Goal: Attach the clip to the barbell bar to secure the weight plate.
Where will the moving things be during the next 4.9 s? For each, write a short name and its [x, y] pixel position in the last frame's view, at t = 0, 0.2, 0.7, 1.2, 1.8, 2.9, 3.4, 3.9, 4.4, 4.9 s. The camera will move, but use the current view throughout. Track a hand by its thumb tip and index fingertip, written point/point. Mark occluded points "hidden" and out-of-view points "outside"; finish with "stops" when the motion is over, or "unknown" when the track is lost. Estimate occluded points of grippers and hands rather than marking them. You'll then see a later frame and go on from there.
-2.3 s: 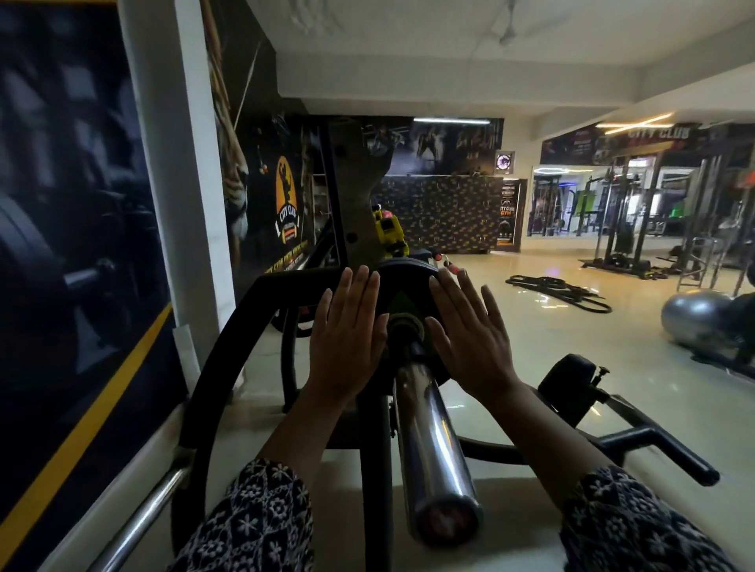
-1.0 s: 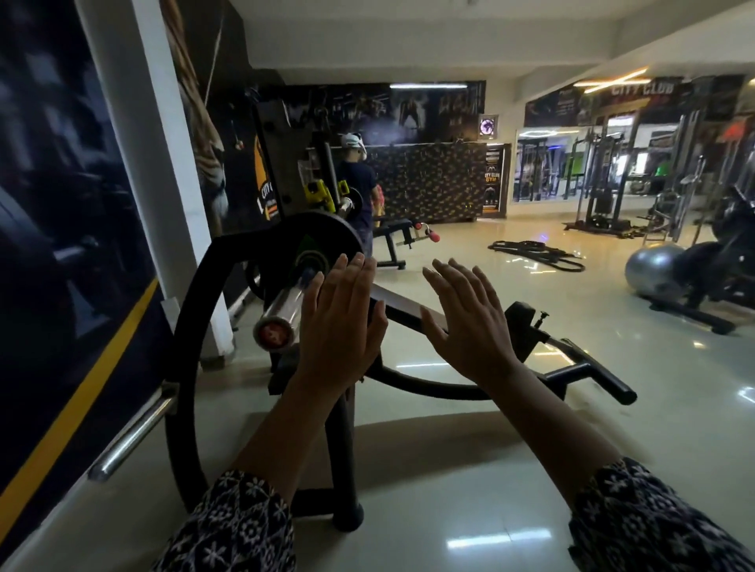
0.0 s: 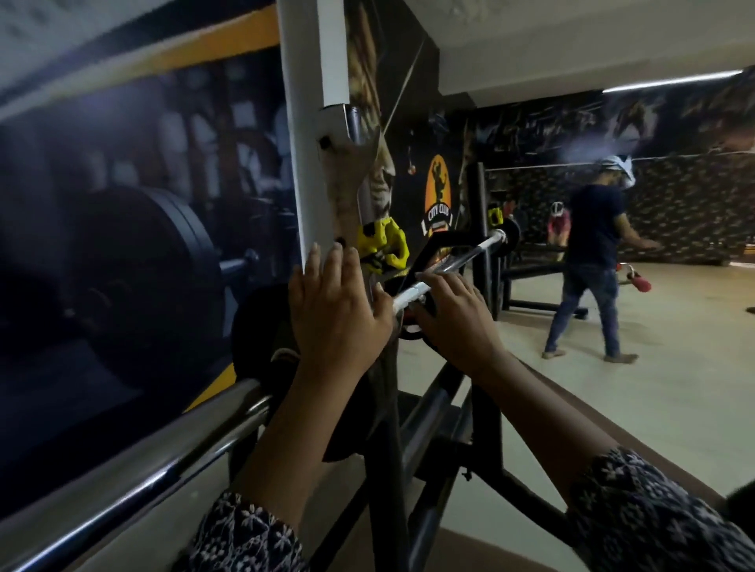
yellow barbell clip: [383, 244] [383, 244] [380, 242] [397, 227] [434, 272] outside outside [144, 469] [254, 384] [249, 375]
left hand: [377, 285]/[347, 256] [382, 284]/[350, 242] [367, 285]/[326, 256] [378, 271]/[346, 242] [417, 274]/[403, 238] outside outside [128, 443]/[165, 429] [240, 369]/[238, 373] [215, 365]/[241, 353]
right hand: [413, 305]/[420, 275] [402, 280]/[406, 254] [390, 270]/[391, 263] [414, 239]/[404, 224] [456, 255]/[449, 263] unknown

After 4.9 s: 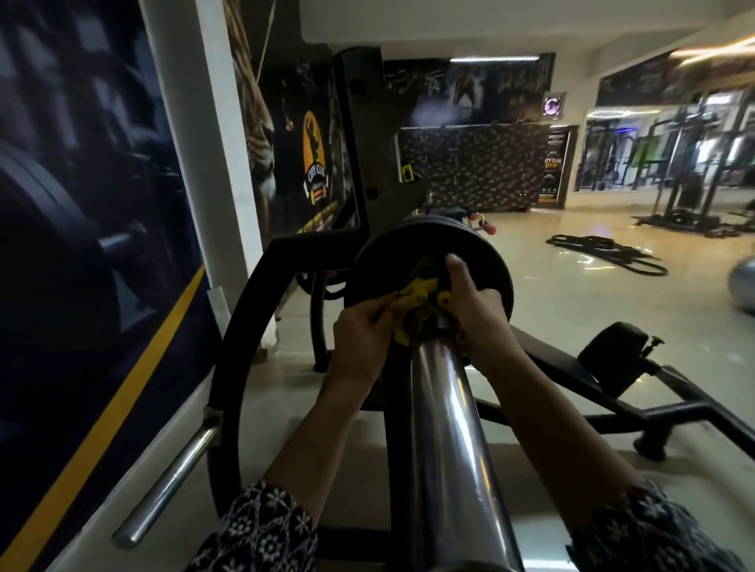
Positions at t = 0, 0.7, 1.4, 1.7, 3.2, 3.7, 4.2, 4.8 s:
left hand: [421, 296]/[415, 288] [416, 299]/[413, 279] [416, 301]/[392, 276] [397, 340]/[366, 285] outside outside outside outside
right hand: [447, 256]/[458, 293] [443, 342]/[468, 271] [467, 343]/[474, 285] [490, 350]/[501, 272] outside outside outside outside

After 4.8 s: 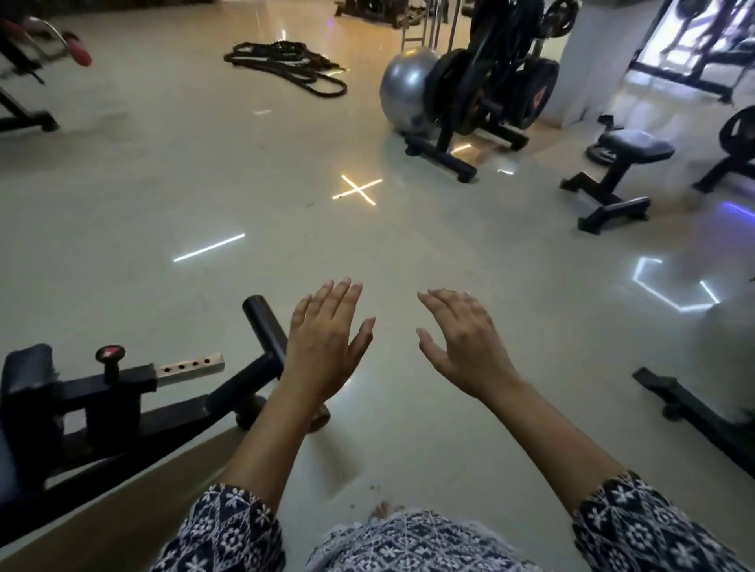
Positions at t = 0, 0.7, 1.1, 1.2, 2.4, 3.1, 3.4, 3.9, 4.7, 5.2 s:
left hand: [368, 321]/[353, 292] [283, 131]/[268, 127] [193, 100]/[178, 100] [167, 90]/[153, 91] outside outside outside outside unknown
right hand: [423, 330]/[426, 300] [308, 123]/[305, 116] [219, 94]/[213, 89] [193, 84]/[187, 78] outside outside outside outside outside outside

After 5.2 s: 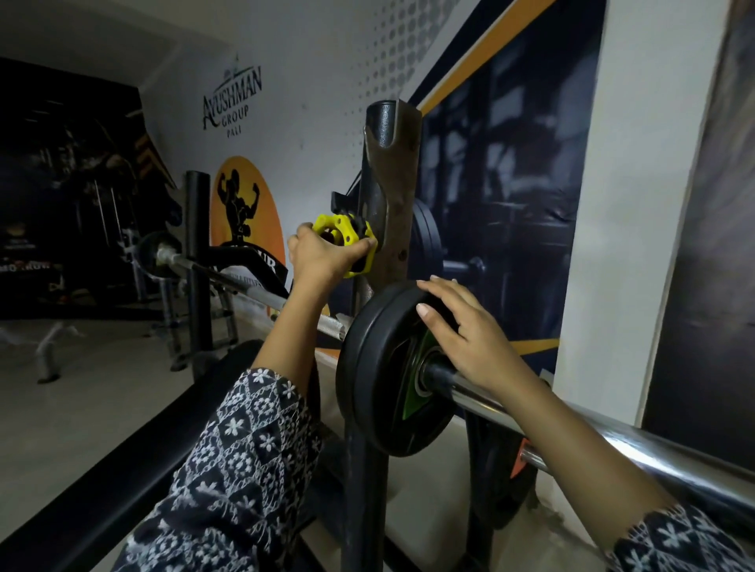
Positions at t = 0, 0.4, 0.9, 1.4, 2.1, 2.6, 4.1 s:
yellow barbell clip: [344, 242] [431, 290] outside outside [490, 390] [463, 372] [471, 372]
left hand: [375, 240]/[317, 225] [470, 303]/[383, 238] outside outside [493, 395]/[478, 383] [452, 382]/[442, 371] [468, 371]/[446, 357]
right hand: [421, 306]/[416, 278] [492, 280]/[473, 271] outside outside [516, 379]/[495, 350] [477, 330]/[451, 357] [488, 379]/[479, 330]

